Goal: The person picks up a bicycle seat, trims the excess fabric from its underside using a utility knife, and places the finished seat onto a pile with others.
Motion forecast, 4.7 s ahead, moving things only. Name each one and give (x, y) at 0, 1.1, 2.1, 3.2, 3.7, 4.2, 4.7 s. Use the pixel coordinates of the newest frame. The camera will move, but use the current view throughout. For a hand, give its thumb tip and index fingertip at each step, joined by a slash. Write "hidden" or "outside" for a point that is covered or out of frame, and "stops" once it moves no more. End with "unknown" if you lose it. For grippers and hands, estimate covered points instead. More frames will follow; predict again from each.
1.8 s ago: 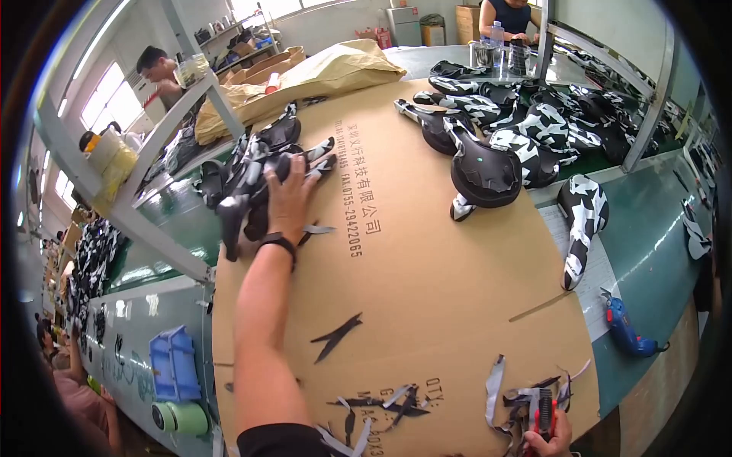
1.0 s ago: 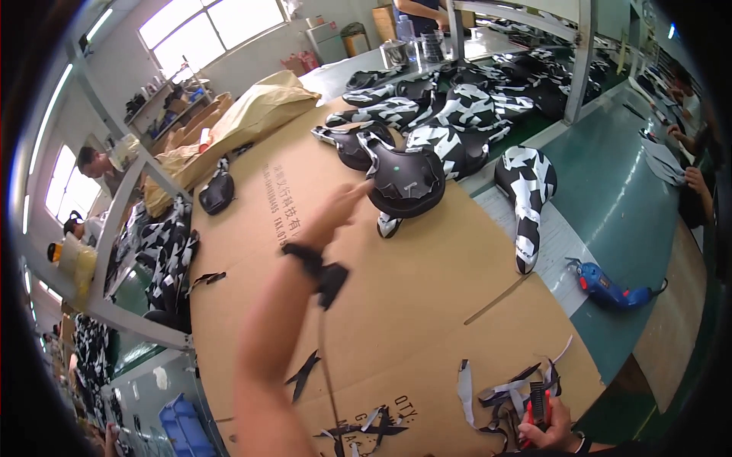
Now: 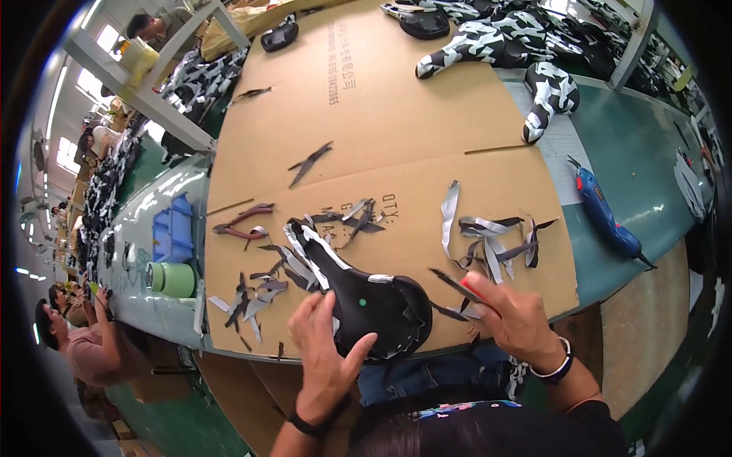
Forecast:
red utility knife: (467, 290) (466, 304) (445, 271) (467, 351) (440, 343) (475, 311) (508, 253)
camouflage bicycle seat: (366, 303) (369, 306) (371, 324) (388, 309) (357, 330) (376, 347) (313, 151)
left hand: (374, 336)/(331, 296) (414, 324)/(392, 279) (430, 309)/(417, 286) (385, 257)/(386, 248) (352, 314)/(348, 294) (371, 360)/(349, 355) (263, 128)/(281, 125)
right hand: (479, 309)/(469, 275) (484, 325)/(443, 302) (437, 303)/(443, 263) (462, 375)/(469, 335) (441, 361)/(440, 320) (452, 352)/(472, 297) (492, 281)/(508, 241)

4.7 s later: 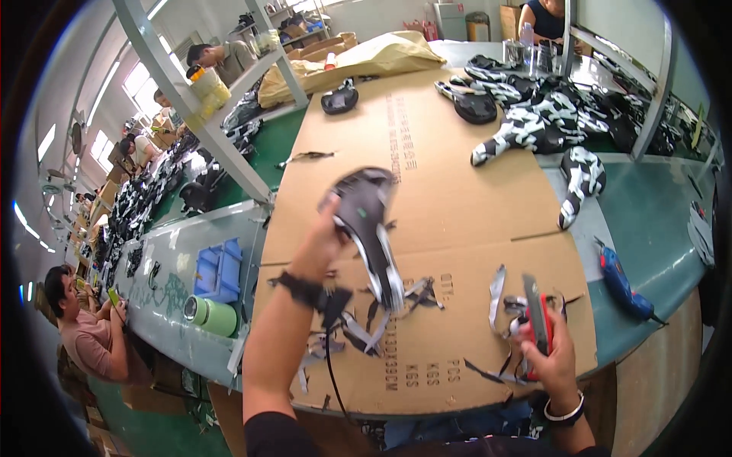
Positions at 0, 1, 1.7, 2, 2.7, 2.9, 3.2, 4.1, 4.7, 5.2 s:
red utility knife: (538, 322) (551, 349) (502, 365) (500, 359) (491, 358) (482, 344) (493, 337) (504, 380) (470, 377) (481, 427)
camouflage bicycle seat: (368, 223) (264, 142) (264, 142) (264, 142) (264, 142) (264, 142) (264, 142) (264, 142) (264, 142) hidden
camouflage bicycle seat: (517, 131) (485, 206) (426, 375) (428, 376) (422, 381) (429, 385) (438, 387) (445, 380) (405, 380) (417, 403)
left hand: (326, 195)/(342, 194) (406, 215)/(408, 217) (457, 384)/(437, 346) (459, 385)/(440, 350) (460, 390)/(442, 356) (461, 390)/(440, 358) (466, 384)/(431, 355) (464, 359)/(462, 352) (398, 369)/(394, 352) (409, 414)/(385, 404)
right hand: (523, 346)/(538, 312) (526, 364)/(547, 342) (510, 384)/(507, 350) (513, 374)/(485, 357) (488, 377)/(503, 338) (476, 368)/(482, 336) (491, 368)/(485, 342) (508, 402)/(510, 367) (478, 400)/(475, 366) (479, 444)/(484, 410)

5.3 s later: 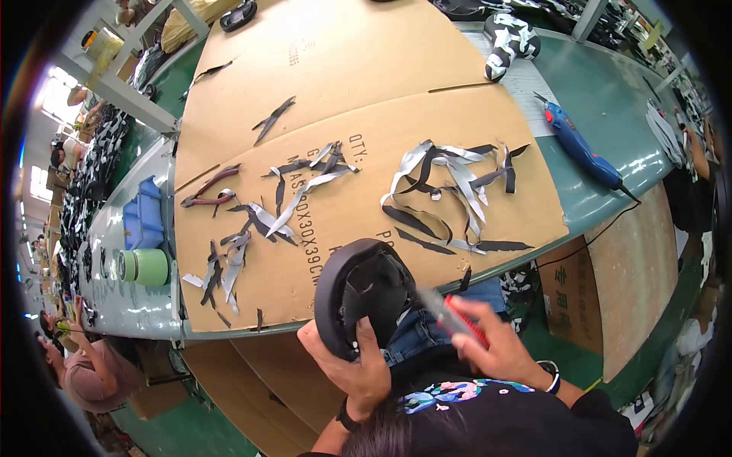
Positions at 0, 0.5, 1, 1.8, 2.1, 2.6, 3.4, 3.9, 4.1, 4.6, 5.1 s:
red utility knife: (455, 320) (536, 139) (528, 181) (521, 222) (527, 197) (445, 249) (442, 274) (394, 220) (382, 226) (483, 170) (440, 231)
camouflage bicycle seat: (366, 299) (309, 275) (191, 69) (208, 51) stops
camouflage bicycle seat: (509, 41) (509, 41) (509, 41) (517, 16) (408, 143) (348, 253) (346, 260) (328, 273) (321, 273) (347, 264) (353, 251)
left hand: (357, 318)/(329, 312) (286, 279)/(268, 261) (195, 60)/(209, 64) (488, 46)/(490, 28) (284, 176)/(291, 161) (385, 264)/(355, 213) (393, 270)/(361, 224) (393, 278)/(366, 236) (388, 279)/(361, 238) (368, 253)/(321, 226) (393, 227)/(383, 224)
right hand: (455, 337)/(455, 291) (500, 180)/(508, 139) (514, 206)/(526, 178) (500, 243)/(518, 218) (511, 217)/(517, 193) (449, 269)/(443, 231) (460, 306)/(438, 260) (398, 245)/(393, 193) (389, 248)/(376, 207) (465, 204)/(471, 174) (455, 251)/(440, 208)

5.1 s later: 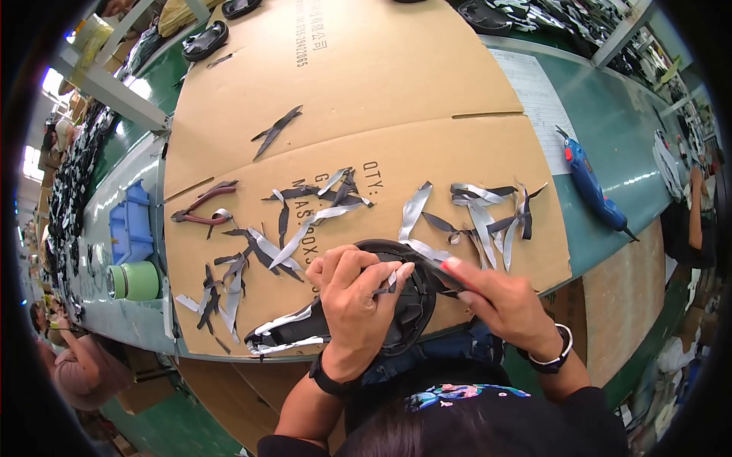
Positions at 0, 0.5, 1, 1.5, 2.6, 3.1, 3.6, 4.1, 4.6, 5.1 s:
red utility knife: (452, 278) (459, 314) (424, 292) (451, 351) (541, 187) (529, 230) (530, 244) (534, 236) (473, 275) (457, 263)
camouflage bicycle seat: (368, 306) (368, 300) (344, 306) (361, 329) (237, 76) (219, 34) stops
camouflage bicycle seat: (485, 16) (485, 16) (485, 16) (485, 16) (485, 16) (485, 16) (517, 12) (308, 275) (364, 286) (355, 282)
left hand: (405, 270)/(396, 268) (323, 262)/(310, 245) (334, 295)/(328, 272) (356, 343)/(333, 344) (205, 72)/(213, 70) (458, 33)/(440, 25) (497, 33)/(496, 14) (350, 272)/(307, 271) (392, 288)/(348, 232) (402, 285)/(368, 236)
right hand: (464, 296)/(455, 256) (467, 341)/(464, 298) (437, 317)/(420, 275) (452, 369)/(456, 324) (524, 211)/(531, 182) (516, 249)/(523, 232) (513, 253)/(524, 236) (508, 256)/(523, 229) (477, 289)/(469, 254) (467, 281)/(431, 252)

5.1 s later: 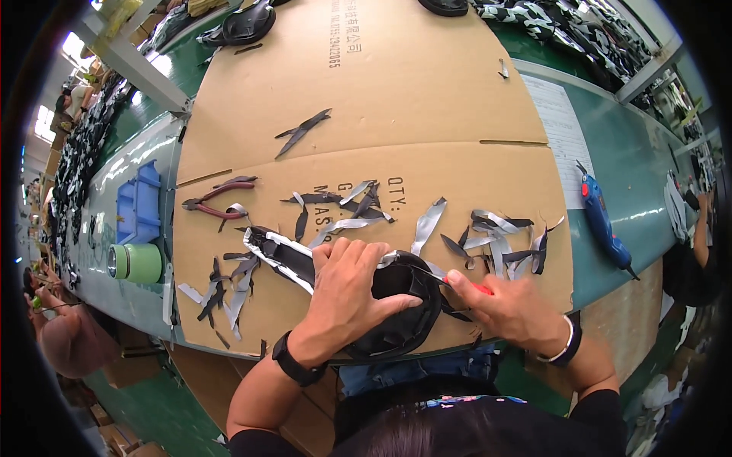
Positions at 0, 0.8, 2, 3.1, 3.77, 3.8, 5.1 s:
red utility knife: (469, 287) (422, 265) (468, 294) (420, 325) (419, 309) (409, 306) (527, 239)
camouflage bicycle seat: (368, 295) (351, 331) (367, 324) (344, 331) (384, 372) (383, 371) (132, 112)
left hand: (413, 302)/(386, 250) (409, 315)/(385, 279) (398, 299)/(401, 288) (340, 321)/(334, 299) (376, 375)/(347, 371) (375, 374)/(346, 370) (353, 20)/(348, 21)
right hand: (475, 304)/(446, 274) (417, 292)/(424, 247) (461, 316)/(461, 273) (432, 352)/(427, 312) (426, 342)/(452, 289) (419, 338)/(440, 288) (506, 262)/(518, 236)

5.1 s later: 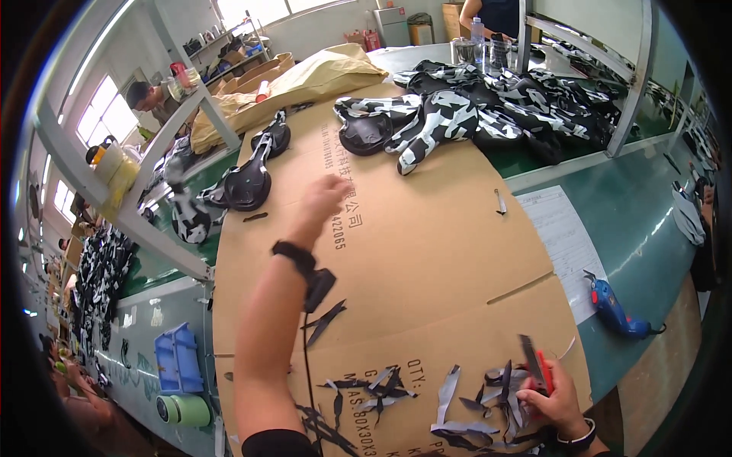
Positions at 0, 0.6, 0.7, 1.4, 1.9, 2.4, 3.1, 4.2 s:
red utility knife: (538, 368) (553, 357) (550, 360) (482, 454) (488, 441) outside (446, 440) outside
camouflage bicycle seat: (440, 126) (435, 155) (441, 213) outside outside outside outside outside
left hand: (338, 183)/(335, 183) (390, 176)/(390, 183) (335, 237)/(357, 246) outside/(396, 438) outside/(411, 444) outside/(410, 448) (435, 452)/(429, 447) (414, 454)/(407, 456)
right hand: (519, 395)/(530, 366) (536, 381)/(544, 360) (536, 379)/(542, 358) outside/(476, 450) (499, 445)/(464, 445) outside/(491, 450) outside/(451, 429) outside/(484, 454)

